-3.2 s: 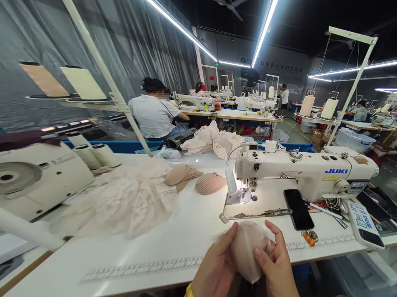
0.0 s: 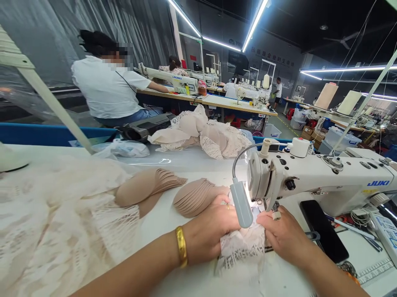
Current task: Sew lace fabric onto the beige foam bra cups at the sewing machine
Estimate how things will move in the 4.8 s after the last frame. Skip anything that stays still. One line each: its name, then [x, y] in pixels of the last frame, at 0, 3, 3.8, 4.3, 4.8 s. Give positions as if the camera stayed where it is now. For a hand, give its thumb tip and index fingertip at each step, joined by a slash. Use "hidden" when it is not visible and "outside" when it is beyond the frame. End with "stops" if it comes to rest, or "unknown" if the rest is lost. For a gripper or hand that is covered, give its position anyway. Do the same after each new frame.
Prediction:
beige foam bra cup with lace fabric: [246, 235] [250, 227] [250, 227] [249, 228] [244, 216]
right hand: [272, 227]/[262, 231] [267, 218]/[262, 221] [265, 219]/[261, 222] [262, 231]/[254, 235] [262, 230]/[255, 236]

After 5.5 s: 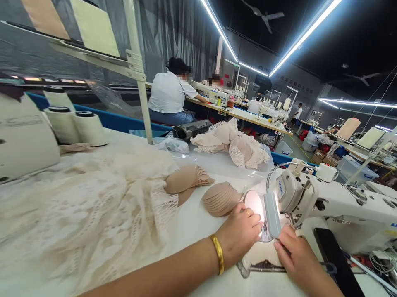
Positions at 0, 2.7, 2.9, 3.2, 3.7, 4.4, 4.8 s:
beige foam bra cup with lace fabric: [256, 210] hidden hidden hidden [245, 264] [241, 278] [241, 281]
dark metal thread snips: [328, 268] hidden hidden hidden [274, 272] [267, 275] [266, 274]

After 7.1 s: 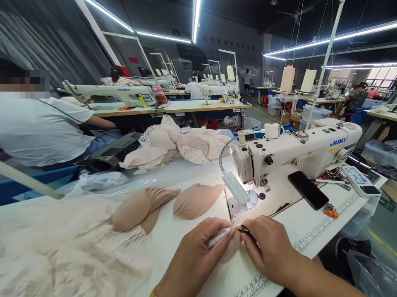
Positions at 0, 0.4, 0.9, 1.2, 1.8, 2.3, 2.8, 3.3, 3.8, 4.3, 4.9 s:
dark metal thread snips: [247, 233] [247, 232] [246, 232] [246, 232] [241, 233] [242, 232] [257, 231] [255, 232] [250, 231] [249, 230] [246, 230]
left hand: [235, 230]/[234, 237] [236, 230]/[234, 239] [234, 231]/[234, 237] [237, 230]/[234, 238] [238, 232]/[234, 243] [238, 232]/[236, 243] [233, 231]/[231, 236] [236, 231]/[238, 236] [236, 229]/[237, 235] [236, 230]/[238, 235] [240, 234]/[241, 242]
right hand: [245, 235]/[243, 238] [245, 234]/[244, 238] [244, 235]/[243, 238] [245, 235]/[243, 238] [246, 235]/[240, 234] [245, 236]/[240, 237] [244, 238]/[259, 241] [242, 240]/[242, 226] [246, 234]/[242, 233] [246, 234]/[243, 235] [247, 235]/[242, 237]

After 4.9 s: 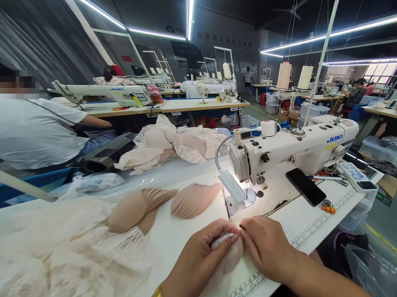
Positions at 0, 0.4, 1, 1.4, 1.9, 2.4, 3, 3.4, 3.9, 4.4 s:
beige foam bra cup with lace fabric: [230, 252] [230, 239] [228, 258] [232, 259] [236, 257] [232, 257] [232, 262] [232, 263] [231, 256] [234, 253]
dark metal thread snips: [242, 229] [259, 227] [260, 222] [278, 224] stops
left hand: [237, 233]/[239, 240] [222, 221]/[223, 219] [227, 226]/[229, 227] [234, 230]/[233, 234] [233, 228]/[231, 231] [232, 228]/[231, 235] [235, 231]/[233, 239] [236, 230]/[233, 239] [230, 226]/[229, 234] unknown
right hand: [244, 233]/[240, 235] [242, 230]/[256, 235] [252, 226]/[253, 215] [249, 218]/[252, 236] [255, 214]/[253, 232] [261, 222]/[257, 216] [248, 240]/[249, 236] [249, 238]/[257, 241] [276, 233]/[275, 234] [248, 233]/[251, 232]

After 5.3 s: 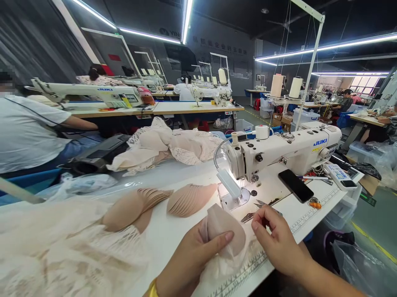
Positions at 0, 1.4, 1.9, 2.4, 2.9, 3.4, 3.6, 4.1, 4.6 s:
beige foam bra cup with lace fabric: [226, 238] [225, 239] [224, 249] [224, 261] [223, 265] [228, 265] [229, 267] [227, 265] [231, 265]
left hand: [237, 232]/[235, 232] [237, 239]/[235, 252] unknown
right hand: [252, 226]/[255, 233] [239, 254]/[240, 259] unknown

